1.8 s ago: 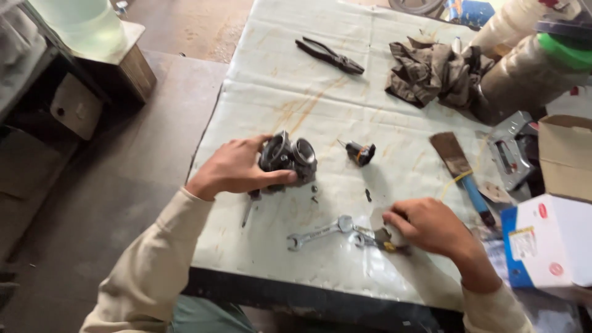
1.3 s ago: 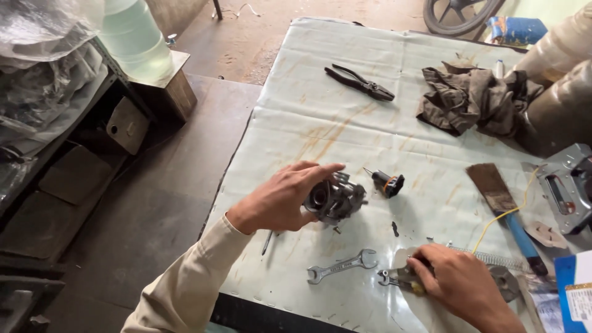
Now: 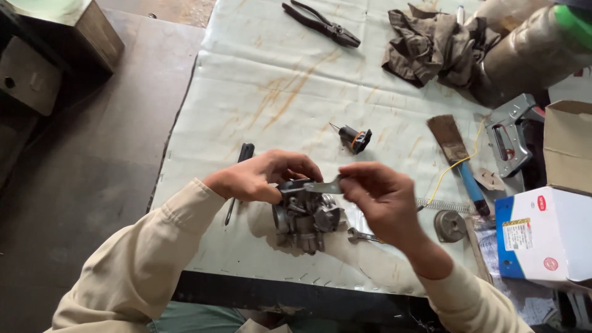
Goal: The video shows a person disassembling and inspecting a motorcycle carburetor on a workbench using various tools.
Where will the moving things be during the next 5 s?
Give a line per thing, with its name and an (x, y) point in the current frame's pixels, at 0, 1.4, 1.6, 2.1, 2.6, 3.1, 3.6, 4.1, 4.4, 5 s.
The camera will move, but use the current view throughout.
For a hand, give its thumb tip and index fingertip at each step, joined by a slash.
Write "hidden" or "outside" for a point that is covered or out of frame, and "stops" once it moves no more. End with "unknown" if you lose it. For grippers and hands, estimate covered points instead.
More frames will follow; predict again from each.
grey metal carburetor: (303, 215) (314, 226) (304, 223) (305, 223) (308, 226) (300, 228) (300, 231) (299, 243) (299, 246) (295, 235)
flat metal bracket: (324, 187) (318, 206) (305, 198) (303, 200) (313, 207) (310, 205) (308, 207) (307, 217) (306, 219) (304, 212)
small silver screw: hidden hidden (378, 209) (369, 211) (359, 213) hidden hidden hidden hidden hidden
left hand: (274, 197)/(318, 180) (303, 220)/(307, 200) (293, 207)/(289, 199) (293, 206)/(290, 196) (297, 218)/(292, 207) (298, 218)/(291, 205) (296, 220)/(311, 196) (297, 227)/(309, 209) (296, 230)/(306, 212) (294, 218)/(303, 199)
right hand: (346, 184)/(343, 173) (355, 198)/(362, 182) (418, 161)/(419, 154) (374, 224)/(375, 219) (359, 216)/(365, 208) (334, 218)/(330, 206) (333, 222)/(323, 205) (336, 230)/(324, 213) (328, 225)/(329, 216) (319, 212)/(332, 215)

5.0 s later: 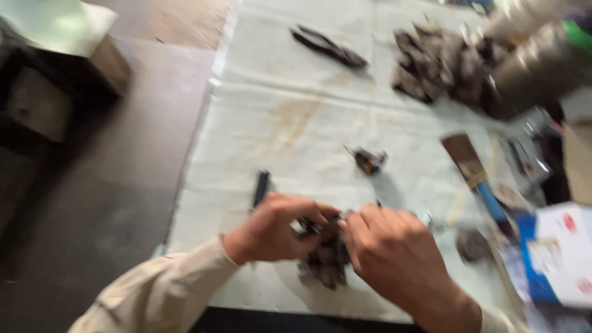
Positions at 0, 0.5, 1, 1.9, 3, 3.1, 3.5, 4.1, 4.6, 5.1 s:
grey metal carburetor: (324, 252) (329, 248) (329, 255) (338, 259) (373, 224) (379, 218) (347, 215) (343, 220) (341, 233) (346, 229)
flat metal bracket: (331, 228) (329, 222) (330, 229) (337, 236) (311, 176) (309, 173) (302, 177) (309, 179) (346, 222) (349, 219)
small silver screw: hidden hidden hidden hidden (304, 233) (304, 233) (304, 233) (304, 233) (346, 219) (384, 206)
left hand: (321, 234)/(330, 216) (321, 232)/(317, 219) (317, 240)/(314, 227) (327, 243)/(319, 236) (302, 188)/(295, 183) (299, 186)/(293, 180) (291, 180)/(286, 168) (298, 189)/(297, 177) (337, 230)/(334, 215) (345, 227)/(340, 216)
right hand: (347, 228)/(361, 231) (350, 230)/(351, 222) (387, 223)/(393, 217) (417, 220)/(414, 211) (396, 214)/(373, 200) (410, 200)/(375, 205) (345, 241)/(371, 185) (318, 269)/(317, 253) (368, 271)/(372, 261) (384, 217)/(388, 207)

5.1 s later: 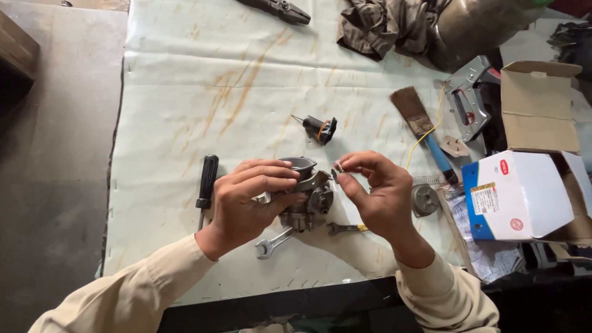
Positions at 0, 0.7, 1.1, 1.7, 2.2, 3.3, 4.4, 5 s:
flat metal bracket: (303, 186) (309, 178) (310, 178) (306, 178) (306, 178) (315, 180) (309, 186) (297, 185)
small silver screw: (339, 167) (339, 164) (338, 167) (317, 176) (317, 175) (321, 180) hidden hidden
small silver screw: hidden hidden hidden hidden hidden hidden (298, 200) (288, 190)
right hand: (340, 179)/(342, 168) (341, 175)/(345, 164) (343, 176)/(346, 165) (323, 187)/(324, 176) (320, 181)/(322, 169) (276, 257)/(270, 244) (304, 203)/(306, 197) (299, 194)/(298, 185)

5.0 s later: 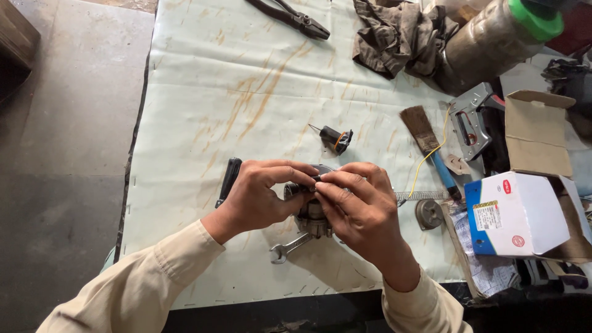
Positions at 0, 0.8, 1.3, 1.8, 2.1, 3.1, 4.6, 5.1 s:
grey metal carburetor: (313, 203) (310, 204) (320, 201) (327, 200) (327, 199) (298, 183) (284, 203) (284, 202)
flat metal bracket: (314, 185) (319, 185) (333, 177) (337, 177) (334, 173) (287, 153) (289, 167) (289, 167)
black-handled screwdriver: (228, 185) (228, 185) (228, 185) (250, 231) (250, 243) (383, 80) (323, 110) (319, 113)
small silver screw: hidden hidden (339, 178) hidden hidden (295, 149) (296, 166) (296, 166)
small silver screw: (313, 188) (310, 190) (315, 184) hidden hidden (272, 160) (270, 169) (269, 168)
left hand: (309, 194)/(312, 183) (307, 193)/(312, 181) (306, 195)/(314, 177) (314, 197)/(317, 180) (310, 191)/(313, 177) (280, 165)/(284, 157) (277, 179)/(284, 165) (276, 178)/(284, 166)
right hand: (318, 193)/(320, 184) (312, 194)/(322, 185) (238, 272)/(240, 259) (266, 271)/(260, 255) (253, 257)/(263, 241) (359, 101)/(353, 67) (312, 140)/(303, 77) (312, 125)/(319, 94)

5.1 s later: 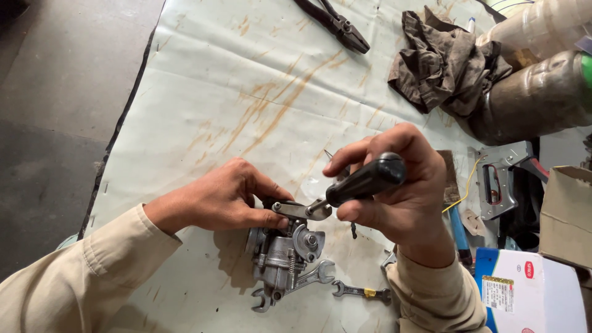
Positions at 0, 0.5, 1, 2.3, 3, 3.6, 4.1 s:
right hand: (351, 211)/(367, 164) (348, 208)/(356, 161) (348, 214)/(361, 153) (355, 216)/(348, 166) (344, 215)/(344, 166) (330, 218)/(349, 172) (351, 210)/(355, 155)

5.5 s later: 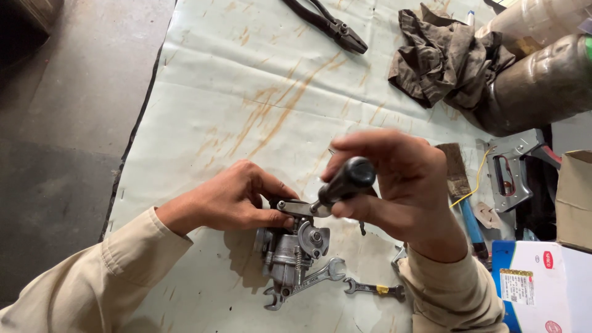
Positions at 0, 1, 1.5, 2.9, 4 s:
grey metal carburetor: (291, 250) (292, 250) (292, 250) (307, 308) (288, 251)
flat metal bracket: (302, 208) (300, 209) (301, 210) (320, 263) (304, 211)
black-handled screwdriver: (342, 185) (352, 183) (366, 177) (312, 208) (255, 146)
left hand: (289, 222)/(301, 207) (288, 224)/(301, 208) (287, 223)/(300, 209) (326, 217)/(334, 162) (238, 118)/(227, 91)
right hand: (342, 209)/(338, 149) (334, 216)/(332, 140) (332, 210)/(328, 148) (302, 241)/(327, 191) (289, 294)/(334, 197)

